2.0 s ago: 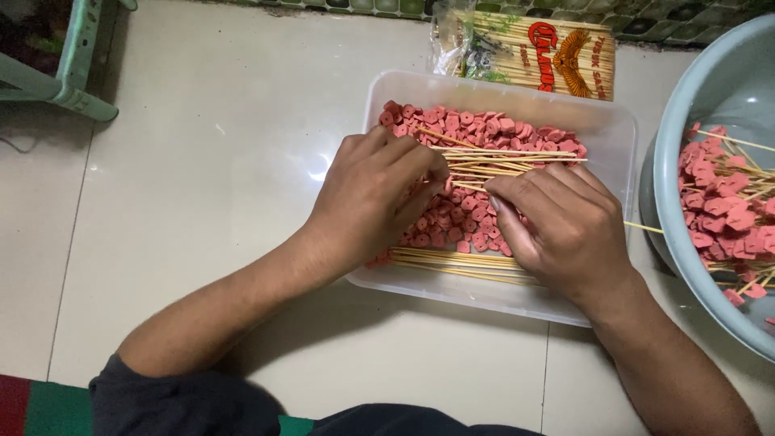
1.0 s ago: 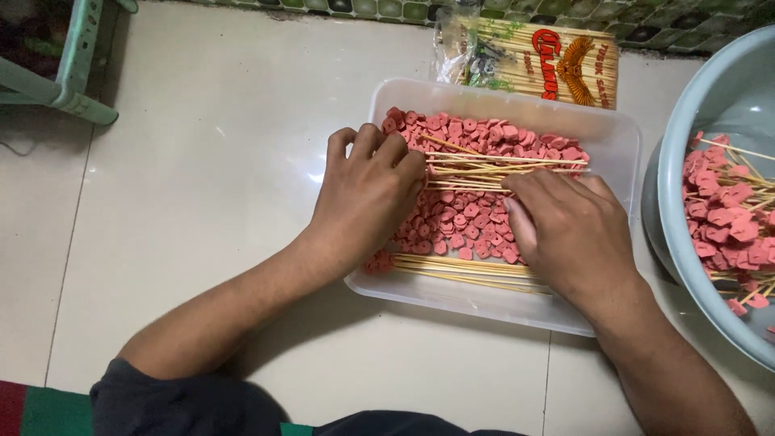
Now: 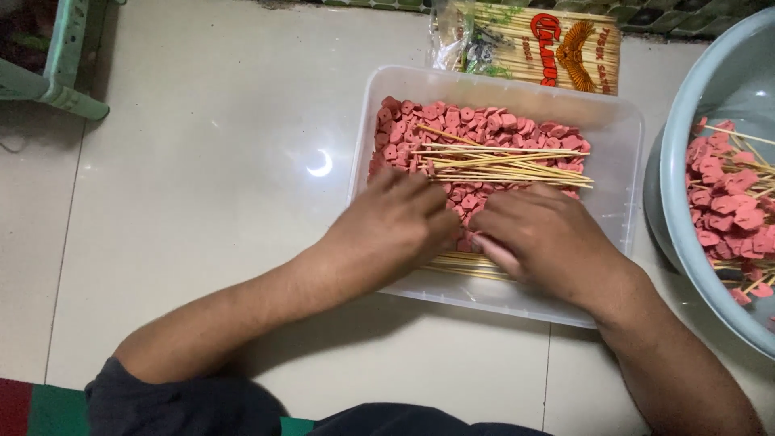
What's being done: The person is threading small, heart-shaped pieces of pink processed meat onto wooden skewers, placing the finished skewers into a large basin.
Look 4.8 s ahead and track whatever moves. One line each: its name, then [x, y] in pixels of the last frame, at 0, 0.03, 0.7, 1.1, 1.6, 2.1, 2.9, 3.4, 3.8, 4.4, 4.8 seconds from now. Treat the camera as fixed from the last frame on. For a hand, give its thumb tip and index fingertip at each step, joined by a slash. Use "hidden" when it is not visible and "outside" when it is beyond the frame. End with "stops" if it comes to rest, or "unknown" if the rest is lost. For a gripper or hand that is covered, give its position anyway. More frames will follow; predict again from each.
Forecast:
wooden skewer: hidden hidden hidden hidden [513, 256] [533, 231] [567, 226] [565, 225] [567, 224] [561, 220] [559, 220]
left hand: [447, 239]/[439, 224] [443, 240]/[437, 227] [404, 251]/[417, 233] [412, 239]/[420, 232] [424, 240]/[438, 224] [432, 226]/[432, 202] [411, 219]/[426, 215] [412, 216]/[423, 213] [415, 223]/[423, 220] [442, 190]/[432, 184] [442, 192]/[432, 185]
right hand: [474, 238]/[480, 233] [473, 240]/[479, 235] [487, 272]/[490, 259] [490, 262]/[497, 256] [483, 256]/[488, 250] [474, 231]/[473, 219] [497, 204]/[493, 199] [498, 204]/[494, 201] [498, 199]/[495, 196] stops

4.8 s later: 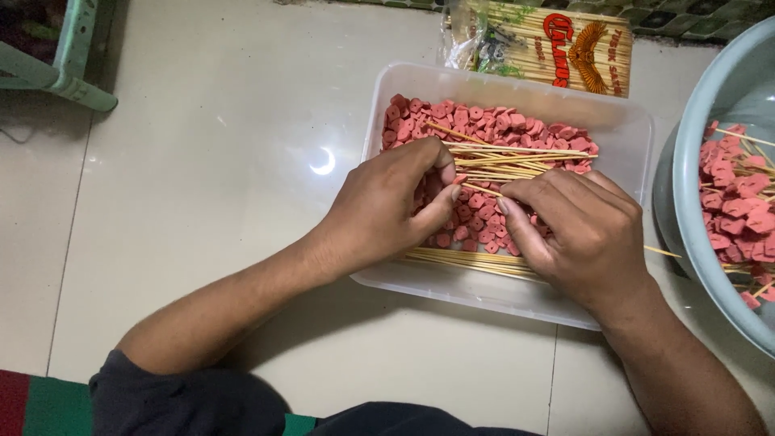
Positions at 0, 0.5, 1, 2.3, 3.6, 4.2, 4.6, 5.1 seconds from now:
wooden skewer: [570, 220] [572, 221] [574, 222] [520, 167] hidden hidden hidden hidden
wooden skewer: hidden hidden hidden hidden hidden [503, 255] [551, 235] [570, 225]
left hand: [452, 190]/[442, 183] [436, 194]/[443, 187] [450, 188]/[453, 182] [425, 154]/[422, 147] [428, 239]/[430, 238] [418, 231]/[420, 233] [451, 211]/[439, 205] [449, 196]/[438, 193]
right hand: [510, 193]/[506, 197] [506, 192]/[504, 198] [506, 194]/[506, 198] [548, 170]/[528, 166] [496, 261]/[504, 258] [495, 259]/[508, 255] [497, 223]/[490, 222] [494, 210]/[489, 208]

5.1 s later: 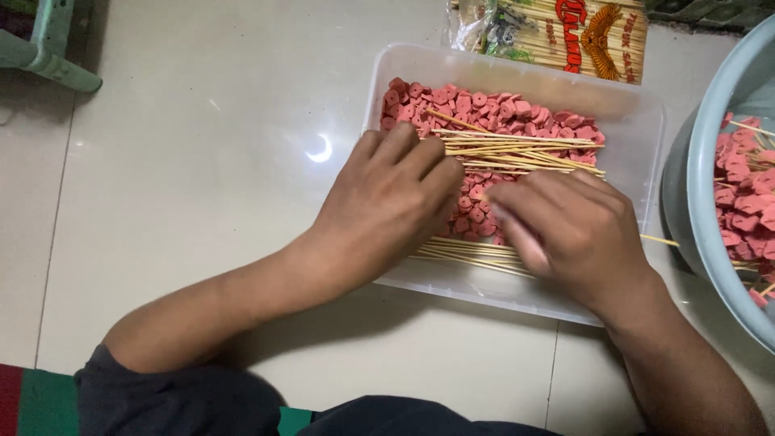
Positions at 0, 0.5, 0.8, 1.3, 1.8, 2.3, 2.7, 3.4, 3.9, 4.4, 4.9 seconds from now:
wooden skewer: [576, 219] [588, 214] [585, 217] [586, 219] [589, 206] [583, 208] [584, 207] [584, 204] [536, 155] [517, 145] hidden
left hand: [450, 186]/[438, 182] [434, 217]/[449, 215] [437, 217]/[441, 213] [430, 218]/[442, 214] [444, 187]/[439, 181] [450, 178]/[445, 168] [453, 186]/[448, 176] [452, 187]/[452, 184] [433, 154]/[429, 155] [422, 131]/[414, 129] [420, 155]/[422, 139]
right hand: [497, 201]/[491, 200] [515, 203]/[505, 186] [508, 207]/[505, 199] [508, 209]/[504, 201] [535, 182]/[522, 179] [525, 191]/[510, 186] [526, 189]/[509, 183] [512, 189]/[503, 186] [535, 161]/[526, 154] [538, 174]/[521, 139] [507, 192]/[499, 171]

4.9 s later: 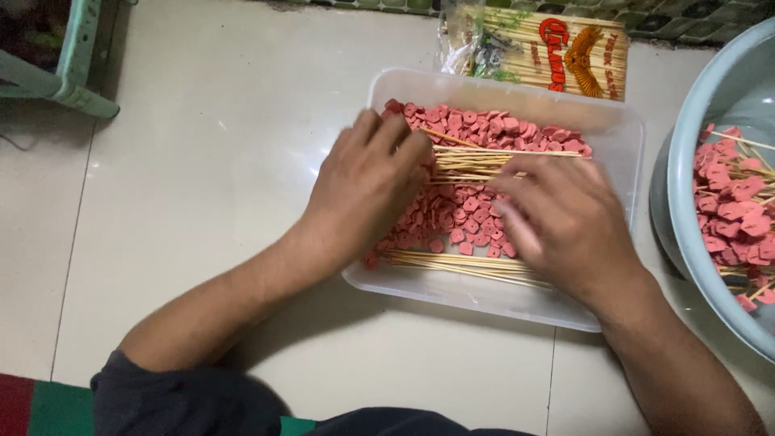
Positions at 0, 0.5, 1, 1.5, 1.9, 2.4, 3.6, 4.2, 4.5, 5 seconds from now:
wooden skewer: hidden hidden hidden hidden [513, 252] [549, 216] [572, 228] [565, 227] [577, 224] [573, 223]
left hand: [416, 170]/[418, 155] [415, 270]/[423, 241] [407, 258]/[414, 238] [413, 250]/[415, 239] [439, 239]/[436, 217] [422, 185]/[410, 190] [416, 219]/[429, 214] [433, 234]/[432, 220] [446, 218]/[442, 208] [450, 192]/[453, 176]
right hand: [500, 203]/[491, 184] [477, 290]/[498, 266] [488, 272]/[494, 259] [485, 272]/[495, 261] [470, 249]/[469, 230] [498, 203]/[493, 202] [497, 211]/[495, 208] [497, 211]/[492, 206] [509, 198]/[503, 204] [508, 198]/[506, 204]

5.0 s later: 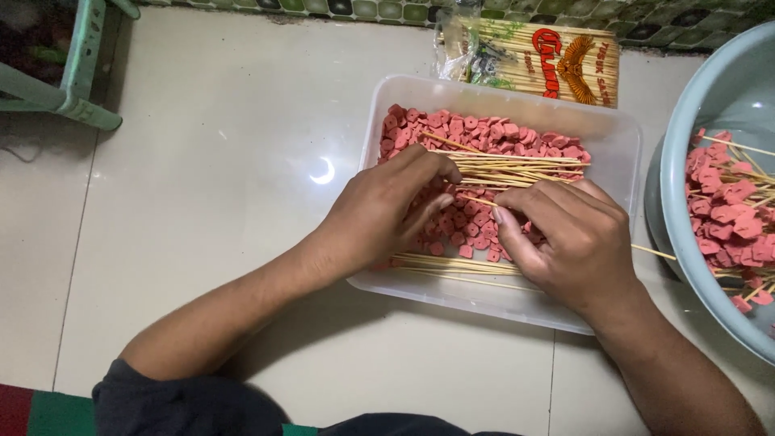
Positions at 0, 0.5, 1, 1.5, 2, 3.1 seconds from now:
wooden skewer: [568, 226] [565, 226] [566, 225] [565, 228] [568, 224] [511, 187]
small pink meat piece: [449, 190] [449, 198] [454, 205] [456, 214] [461, 204] hidden
left hand: [447, 198]/[450, 182] [448, 205]/[444, 193] [454, 213]/[448, 200] [463, 228]/[449, 205] [450, 209]/[447, 205] [413, 158]/[405, 156]
right hand: [504, 202]/[502, 208] [496, 208]/[496, 208] [494, 209]/[492, 209] [486, 215]/[484, 214] [493, 209]/[489, 208] [509, 208]/[501, 186]

